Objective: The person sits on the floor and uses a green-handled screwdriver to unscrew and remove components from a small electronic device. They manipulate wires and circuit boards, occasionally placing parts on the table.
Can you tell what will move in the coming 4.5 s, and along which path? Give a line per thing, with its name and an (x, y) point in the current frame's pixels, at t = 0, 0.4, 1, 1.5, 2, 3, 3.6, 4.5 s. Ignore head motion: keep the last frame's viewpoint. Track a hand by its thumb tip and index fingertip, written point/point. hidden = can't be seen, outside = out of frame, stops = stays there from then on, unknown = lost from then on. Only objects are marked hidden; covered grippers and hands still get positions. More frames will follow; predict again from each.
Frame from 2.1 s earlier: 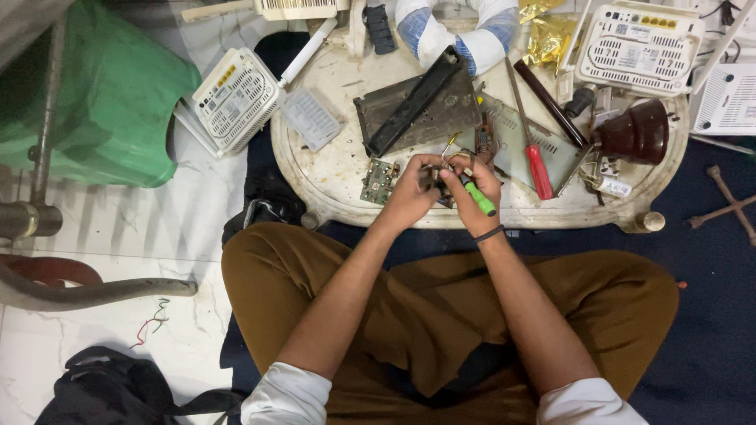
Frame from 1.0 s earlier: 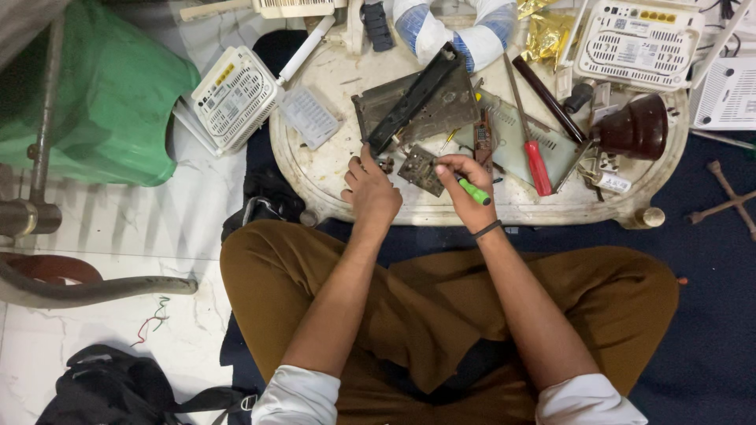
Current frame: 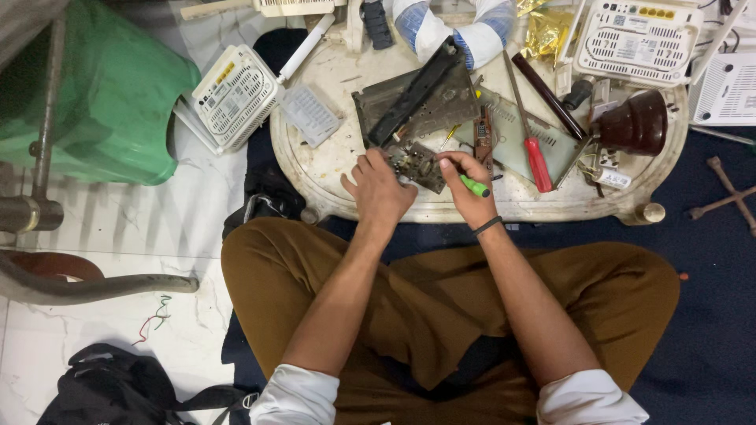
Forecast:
green-handled screwdriver: (471, 184) (479, 180) (496, 177) (528, 177) (519, 176) (507, 179) (501, 179) (495, 179)
green circuit board: (398, 162) (432, 155) (437, 155) (475, 137) (464, 142) (445, 152) (440, 145) (434, 144)
left hand: (411, 191)/(379, 155) (433, 186)/(419, 142) (435, 173)/(405, 119) (388, 155)/(383, 141) (415, 184)/(396, 157) (417, 153)/(427, 150) (409, 147)/(414, 143) (412, 151)/(406, 138)
right hand: (442, 164)/(437, 159) (449, 163)/(449, 149) (464, 155)/(459, 145) (507, 143)/(498, 133) (494, 143)/(488, 135) (478, 149)/(473, 138) (472, 152)/(469, 139) (466, 153)/(459, 143)

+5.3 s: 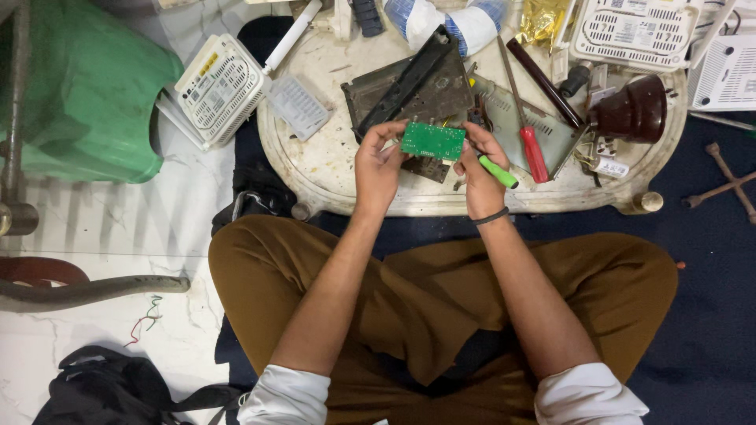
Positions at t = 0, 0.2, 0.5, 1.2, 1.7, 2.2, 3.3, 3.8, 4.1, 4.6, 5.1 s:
green-handled screwdriver: (494, 170) (492, 169) (484, 170) (499, 171) (494, 157) (495, 156) (475, 186) (468, 191) (472, 190) (486, 152) (485, 115)
green circuit board: (432, 141) (429, 142) (427, 144) (414, 145) (414, 157) (413, 159) (416, 167) (419, 166) (420, 166) (395, 152) (397, 152)
left hand: (405, 146)/(402, 128) (415, 161)/(410, 118) (432, 152)/(425, 128) (422, 150)/(426, 141) (406, 155)/(416, 144) (402, 146)/(410, 140) (424, 149)/(426, 139) (427, 148)/(430, 137) (426, 150)/(429, 141) (394, 132)/(393, 124) (400, 135)/(400, 125)
right hand: (464, 144)/(465, 125) (462, 144)/(464, 128) (450, 150)/(454, 135) (476, 143)/(464, 131) (468, 147)/(470, 134) (473, 146)/(471, 137) (438, 160)/(445, 153) (437, 161)/(439, 152) (438, 160)/(443, 153) (449, 145)/(455, 162) (470, 139)/(476, 134)

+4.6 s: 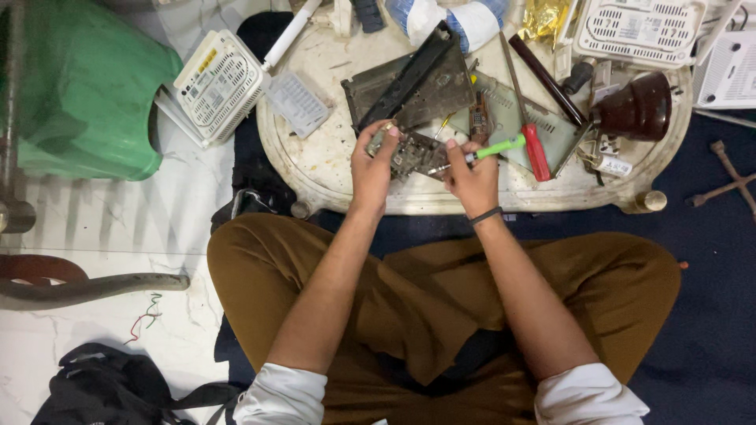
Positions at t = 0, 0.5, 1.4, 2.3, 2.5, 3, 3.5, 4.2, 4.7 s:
green-handled screwdriver: (487, 151) (485, 113) (467, 75) stops
green circuit board: (395, 151) (397, 151) (401, 149) (418, 161) stops
small yellow screwdriver: (445, 122) (445, 122) hidden (453, 165) stops
left hand: (394, 130)/(393, 123) (400, 133)/(400, 124) (410, 133)/(409, 125) (426, 149)/(426, 138) stops
right hand: (450, 143)/(455, 160) (471, 137)/(477, 132) (435, 136)/(434, 131) (439, 152)/(441, 146) stops

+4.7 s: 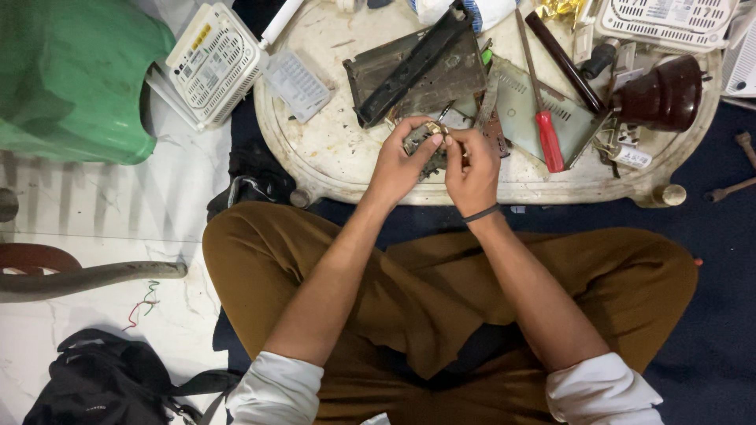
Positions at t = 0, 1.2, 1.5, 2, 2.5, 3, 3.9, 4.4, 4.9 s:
left hand: (439, 138)/(435, 124) (436, 139)/(432, 126) (438, 141)/(434, 125) (436, 139)/(430, 122) (435, 140)/(431, 123) (434, 140)/(429, 123) (416, 126)/(417, 117) (422, 128)/(427, 131) (424, 129)/(425, 131)

